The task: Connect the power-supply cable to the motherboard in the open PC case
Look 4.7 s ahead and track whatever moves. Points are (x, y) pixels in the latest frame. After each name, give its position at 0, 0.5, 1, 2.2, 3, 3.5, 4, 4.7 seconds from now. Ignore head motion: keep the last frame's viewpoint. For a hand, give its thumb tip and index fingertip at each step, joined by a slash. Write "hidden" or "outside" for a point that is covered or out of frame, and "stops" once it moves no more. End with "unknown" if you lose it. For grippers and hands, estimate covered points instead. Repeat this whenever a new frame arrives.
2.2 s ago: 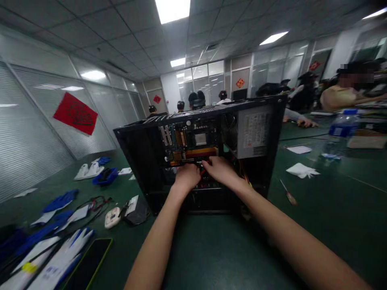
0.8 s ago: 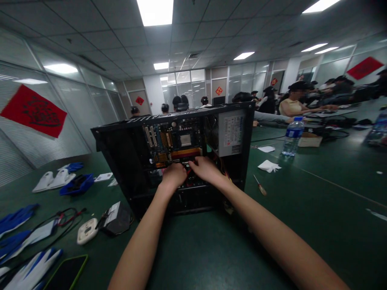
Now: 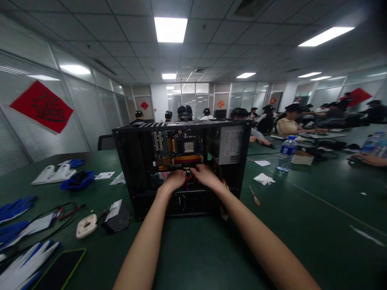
right hand: (190, 169)/(193, 175) (192, 169)/(191, 172) (189, 171)/(187, 174) (187, 169)/(185, 172) unknown

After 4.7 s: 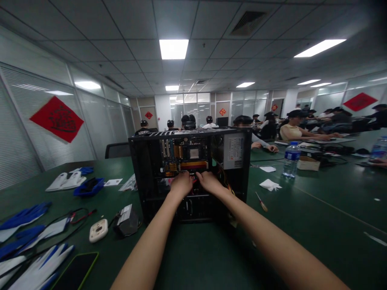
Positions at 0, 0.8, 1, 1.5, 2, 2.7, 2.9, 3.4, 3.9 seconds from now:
multicolored power cable with black connector: (194, 178) (195, 180) (195, 179) (192, 179) (184, 165) (191, 152) (195, 153) (197, 169) (197, 174)
left hand: (190, 177)/(189, 179) (196, 181)/(196, 186) (197, 184)/(196, 189) (196, 181)/(199, 183) (181, 160)/(183, 163) (191, 163)/(194, 168) (196, 166)/(197, 172) (193, 174)/(195, 173) (193, 180)/(192, 179)
right hand: (196, 175)/(199, 181) (194, 179)/(198, 190) (193, 181)/(198, 191) (193, 174)/(194, 186) (178, 183)/(184, 187) (194, 157)/(196, 162) (192, 159)/(197, 165) (199, 165)/(201, 170) (199, 171)/(201, 176)

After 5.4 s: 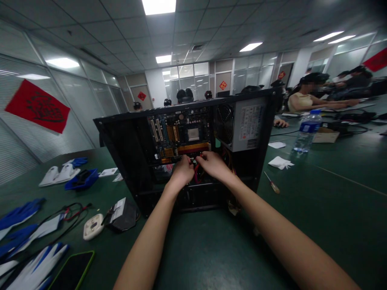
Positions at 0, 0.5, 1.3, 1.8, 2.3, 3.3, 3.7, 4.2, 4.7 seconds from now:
multicolored power cable with black connector: (195, 160) (195, 160) (194, 161) (195, 163) (197, 162) (200, 163) (195, 159) (187, 153) (175, 150)
left hand: (190, 165)/(191, 163) (190, 165)/(191, 164) (189, 164)/(191, 163) (191, 165)/(189, 158) (194, 166)/(190, 158) (195, 167)/(195, 168) (199, 167)/(199, 172) (194, 155)/(192, 161) (175, 180)/(182, 160)
right hand: (197, 157)/(200, 163) (197, 157)/(200, 163) (197, 158)/(200, 163) (198, 162)/(197, 164) (196, 161)/(194, 163) (198, 166)/(198, 173) (203, 180)/(204, 181) (189, 147)/(187, 154) (181, 145)/(178, 155)

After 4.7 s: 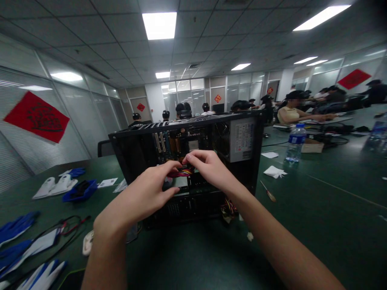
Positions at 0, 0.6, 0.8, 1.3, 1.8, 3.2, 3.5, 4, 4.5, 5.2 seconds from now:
multicolored power cable with black connector: (180, 161) (169, 145) (168, 141) (167, 142) (184, 148) (197, 150) (196, 149) (199, 148) (198, 154) (194, 158)
left hand: (182, 189)/(187, 171) (174, 160)/(170, 140) (172, 150)/(169, 138) (172, 147)/(172, 143) (186, 154)/(184, 148) (197, 160)/(191, 150) (202, 160)/(194, 149) (202, 162)/(193, 144) (200, 167)/(195, 140) (197, 174)/(193, 140)
right hand: (186, 157)/(183, 166) (196, 143)/(189, 146) (203, 136)/(192, 147) (196, 146)/(196, 164) (194, 153)/(192, 157) (200, 146)/(197, 150) (199, 143)/(188, 147) (197, 149)/(191, 135) (198, 162)/(187, 137) (195, 169)/(183, 138)

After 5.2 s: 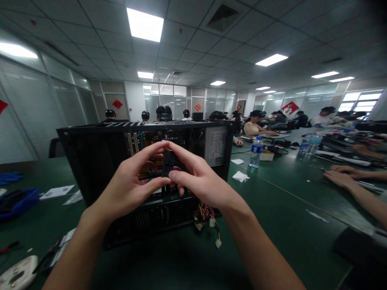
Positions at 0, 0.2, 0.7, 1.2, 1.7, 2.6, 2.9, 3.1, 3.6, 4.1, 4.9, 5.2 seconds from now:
multicolored power cable with black connector: (168, 164) (168, 164) (169, 167) (170, 172) (170, 172) (160, 175) (163, 173) (162, 172) (173, 157) (176, 155) (168, 172) (171, 177)
left hand: (170, 181)/(168, 144) (169, 183)/(169, 148) (175, 188)/(173, 151) (174, 191)/(172, 157) (173, 192)/(171, 155) (164, 198)/(165, 156) (163, 192)/(164, 153) (165, 192)/(165, 154) (170, 168)/(164, 168) (176, 178)/(176, 183) (165, 178)/(166, 186) (168, 183)/(167, 189)
right hand: (167, 176)/(158, 141) (167, 178)/(161, 138) (171, 182)/(159, 139) (171, 187)/(155, 146) (175, 185)/(158, 147) (166, 192)/(143, 146) (167, 188)/(146, 146) (166, 189)/(148, 146) (174, 167)/(165, 131) (175, 162)/(171, 131) (170, 170)/(169, 163) (174, 175)/(174, 175)

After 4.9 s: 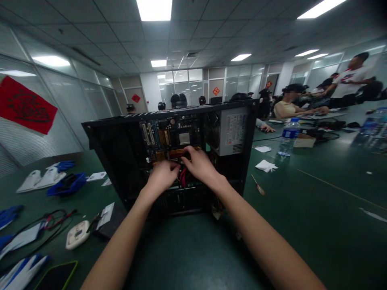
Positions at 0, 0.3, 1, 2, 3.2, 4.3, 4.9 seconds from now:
multicolored power cable with black connector: (182, 160) (186, 166) (185, 164) (183, 161) (185, 158) (189, 165) (189, 165)
left hand: (179, 167)/(181, 174) (183, 171)/(183, 176) (182, 170)/(184, 173) (182, 166)/(183, 170) (184, 158)/(184, 170) (187, 166)/(185, 174) (188, 166)/(185, 174)
right hand: (184, 158)/(183, 152) (189, 164)/(189, 163) (188, 163)/(189, 163) (184, 163)/(186, 158) (187, 154)/(188, 151) (193, 166)/(193, 169) (194, 168)/(193, 169)

